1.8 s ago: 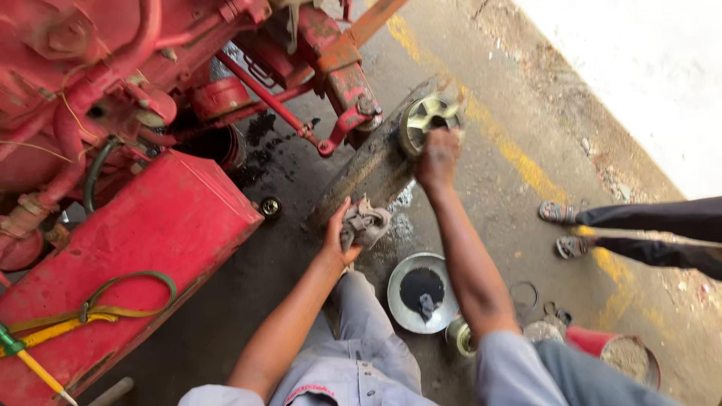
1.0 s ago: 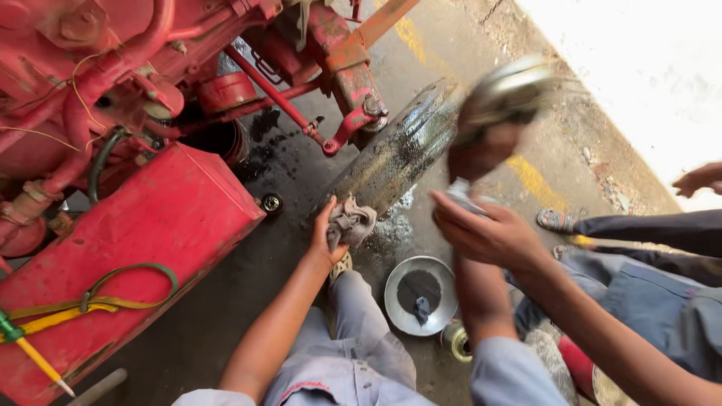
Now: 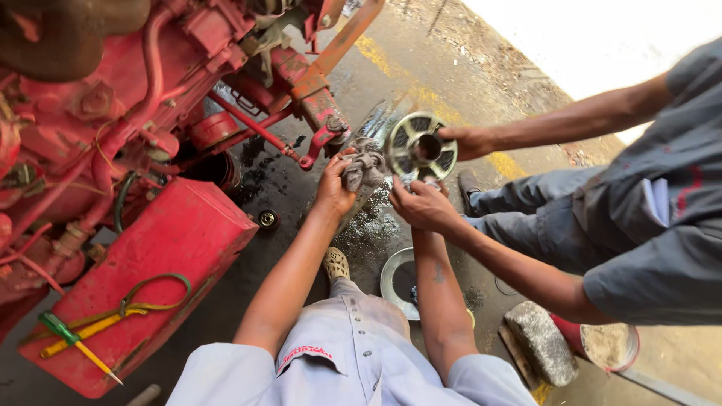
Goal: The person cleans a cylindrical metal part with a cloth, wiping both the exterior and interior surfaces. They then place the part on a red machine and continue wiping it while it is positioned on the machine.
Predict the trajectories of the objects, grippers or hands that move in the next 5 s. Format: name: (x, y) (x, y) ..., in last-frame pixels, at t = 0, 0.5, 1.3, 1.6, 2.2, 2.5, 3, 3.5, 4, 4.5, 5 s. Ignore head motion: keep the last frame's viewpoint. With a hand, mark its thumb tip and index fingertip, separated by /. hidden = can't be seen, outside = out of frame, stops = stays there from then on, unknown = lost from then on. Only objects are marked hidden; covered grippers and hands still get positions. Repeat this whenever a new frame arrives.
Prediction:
gray cloth rag: (364, 169) (351, 226) (367, 346) (360, 376) outside outside outside outside outside outside outside
round spoked metal filter disc: (421, 148) (462, 80) hidden hidden hidden hidden hidden hidden hidden hidden hidden
left hand: (350, 161)/(351, 151) (348, 228)/(354, 223) (365, 389)/(377, 336) (359, 397)/(369, 361) outside/(384, 402) outside outside outside outside outside outside/(398, 400)
right hand: (428, 183)/(409, 177) (353, 232)/(356, 209) (379, 317)/(365, 313) (370, 378)/(361, 364) outside outside outside outside outside outside outside

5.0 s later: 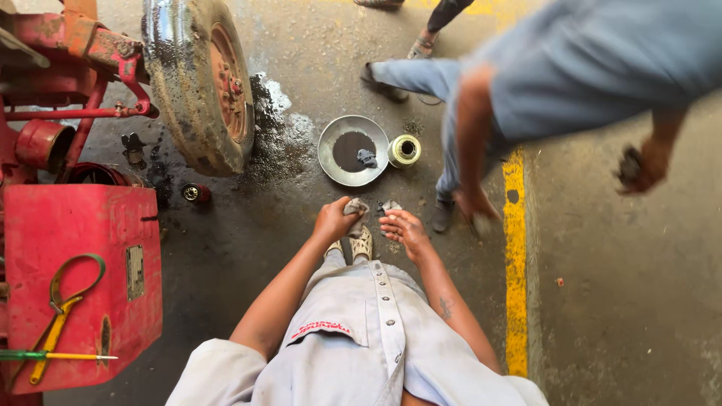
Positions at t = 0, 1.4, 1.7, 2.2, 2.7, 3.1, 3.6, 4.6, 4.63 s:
gray cloth rag: (355, 210) (396, 151) (391, 146) (379, 144) (435, 118) (431, 80) (403, 67) (378, 119) (381, 123)
brass-colored cylindrical filter canister: (405, 150) (405, 150) (413, 150) (411, 150) (421, 151) (418, 122) (413, 104) stops
left hand: (359, 213)/(351, 205) (393, 146)/(393, 142) (386, 146)/(387, 144) (371, 134)/(376, 134) (423, 131)/(429, 121) (425, 87)/(419, 79) (398, 75)/(407, 80) (396, 121)/(396, 106) (398, 123)/(399, 111)
right hand: (393, 217)/(387, 214) (410, 145)/(411, 137) (408, 145)/(410, 148) (419, 144)/(421, 147) (444, 133)/(435, 132) (452, 107)/(445, 113) (457, 85)/(447, 96) (463, 104)/(448, 92) (464, 103)/(449, 93)

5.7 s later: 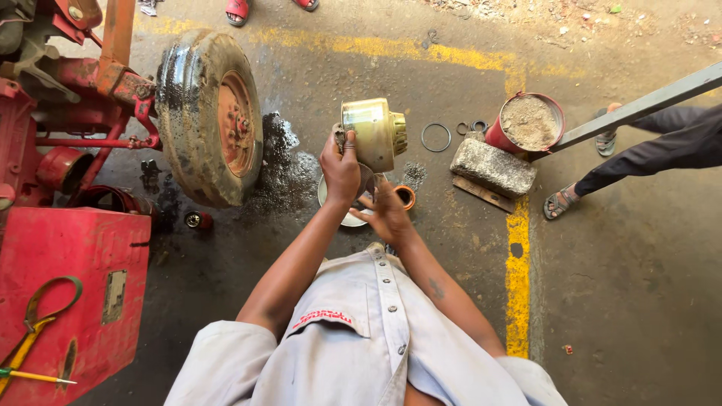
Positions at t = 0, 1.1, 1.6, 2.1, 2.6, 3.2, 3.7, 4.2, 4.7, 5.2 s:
gray cloth rag: (359, 175) (382, 202) (361, 156) (340, 114) (324, 100) (384, 121) (373, 106) (385, 114) (362, 138) (393, 90)
brass-colored cylindrical filter canister: (371, 134) (319, 135) (322, 135) (335, 134) (314, 121) (331, 120) (319, 131) (319, 120) (319, 120) (324, 127)
left hand: (353, 130)/(354, 131) (291, 118)/(294, 132) (298, 131)/(300, 134) (318, 115)/(316, 120) (305, 102)/(301, 108) (301, 91)/(295, 95) (297, 88)/(318, 94) (268, 100)/(298, 96) (283, 106)/(299, 105) (289, 111)/(307, 110)
right hand: (391, 178)/(376, 176) (419, 178)/(410, 185) (364, 220)/(366, 203) (335, 151)/(331, 96) (309, 150)/(321, 99) (388, 96)/(334, 94) (358, 104)/(348, 103) (372, 118)/(367, 103) (356, 155)/(353, 153) (388, 100)/(379, 85)

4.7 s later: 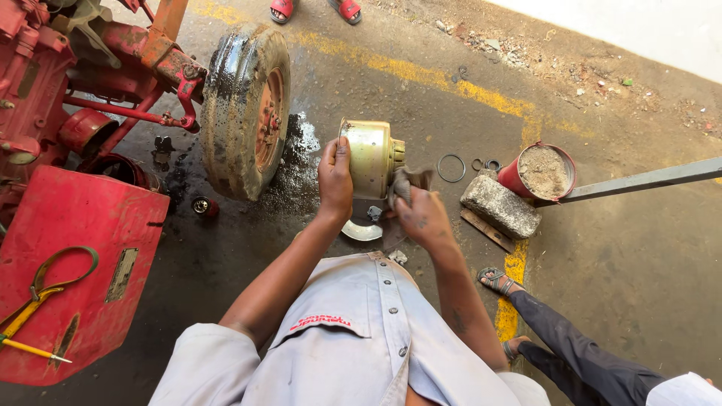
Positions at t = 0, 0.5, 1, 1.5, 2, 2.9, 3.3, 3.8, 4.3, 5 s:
gray cloth rag: (408, 184) (455, 150) (393, 171) (481, 167) (405, 200) (381, 147) (411, 151) (405, 190) (400, 221) (368, 241)
brass-colored cylindrical filter canister: (371, 159) (375, 167) (359, 156) (372, 163) (364, 153) (377, 197) (391, 199) (390, 189) (380, 177) (360, 169)
left hand: (341, 141)/(355, 140) (345, 147)/(361, 147) (316, 135)/(341, 127) (321, 138)/(353, 135) (318, 140)/(342, 135) (350, 156)/(378, 158) (352, 167)/(378, 168) (346, 159)/(372, 162) (334, 155)/(360, 151) (315, 158)/(336, 147)
right hand: (401, 199)/(396, 195) (447, 158)/(442, 143) (388, 205)/(387, 188) (476, 173)/(490, 158) (392, 203)/(395, 189) (370, 163)/(376, 147) (409, 137)/(376, 142) (419, 170)/(390, 164) (403, 186)/(379, 183) (367, 220)/(357, 216)

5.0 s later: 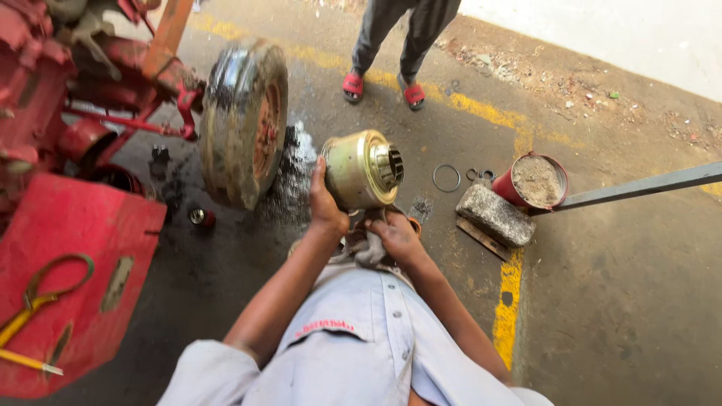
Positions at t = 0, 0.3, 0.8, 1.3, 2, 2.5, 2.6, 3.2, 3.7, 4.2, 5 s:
gray cloth rag: (368, 242) (369, 242) (409, 180) (375, 174) (429, 158) (365, 247) (362, 252) (377, 169) (426, 131) (414, 191) (358, 200)
brass-colored cylindrical filter canister: (361, 170) (362, 170) (379, 191) (376, 203) (405, 206) (409, 175) (387, 182) (393, 174) (396, 180) (373, 143) (350, 135)
left hand: (317, 158)/(338, 149) (317, 155)/(337, 146) (355, 164)/(367, 172) (363, 172)/(375, 171) (375, 176)/(385, 184) (378, 169)/(381, 160) (353, 162)/(366, 160) (350, 163)/(365, 165) (332, 151)/(376, 146) (297, 143)/(345, 122) (286, 143)/(322, 125)
right hand: (367, 221)/(358, 217) (370, 217)/(362, 217) (401, 187)/(417, 167) (387, 186)/(388, 161) (428, 168)/(407, 153) (367, 204)/(348, 203) (358, 224)/(346, 218) (370, 216)/(362, 187) (450, 122)/(401, 126) (418, 172)/(407, 158) (354, 200)/(355, 185)

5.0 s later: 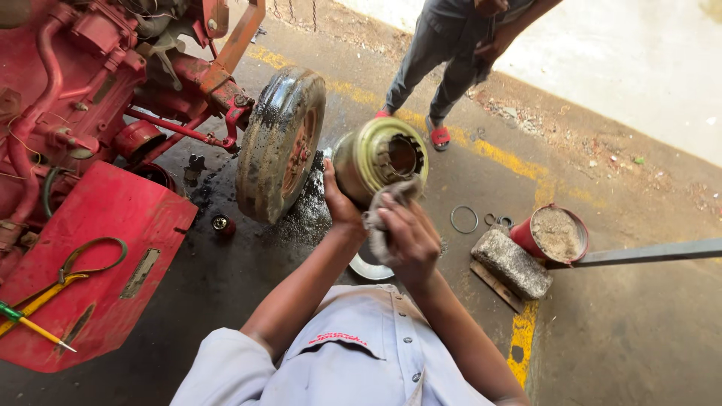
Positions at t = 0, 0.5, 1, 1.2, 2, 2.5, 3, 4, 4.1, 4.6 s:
gray cloth rag: (387, 217) (398, 146) (411, 216) (418, 190) (373, 208) (383, 177) (413, 201) hidden hidden (394, 245)
brass-colored cylindrical filter canister: (380, 161) (382, 183) (384, 167) (370, 167) (356, 175) (353, 196) (355, 198) (355, 214) stops
left hand: (322, 163)/(356, 150) (328, 169)/(359, 157) (325, 153)/(364, 144) (332, 156)/(359, 147) (309, 170)/(339, 159) (332, 178)/(352, 164) (317, 186)/(336, 177) (322, 191)/(341, 186) (320, 192)/(340, 187) (330, 203)/(347, 198)
right hand: (383, 216)/(386, 202) (437, 124)/(426, 113) (434, 158)/(416, 147) (432, 162)/(398, 152) (354, 240)/(352, 217) (357, 181)/(368, 152) (446, 183)/(444, 171) (404, 197)/(373, 199) (390, 206)/(370, 204) (374, 213)/(366, 212)

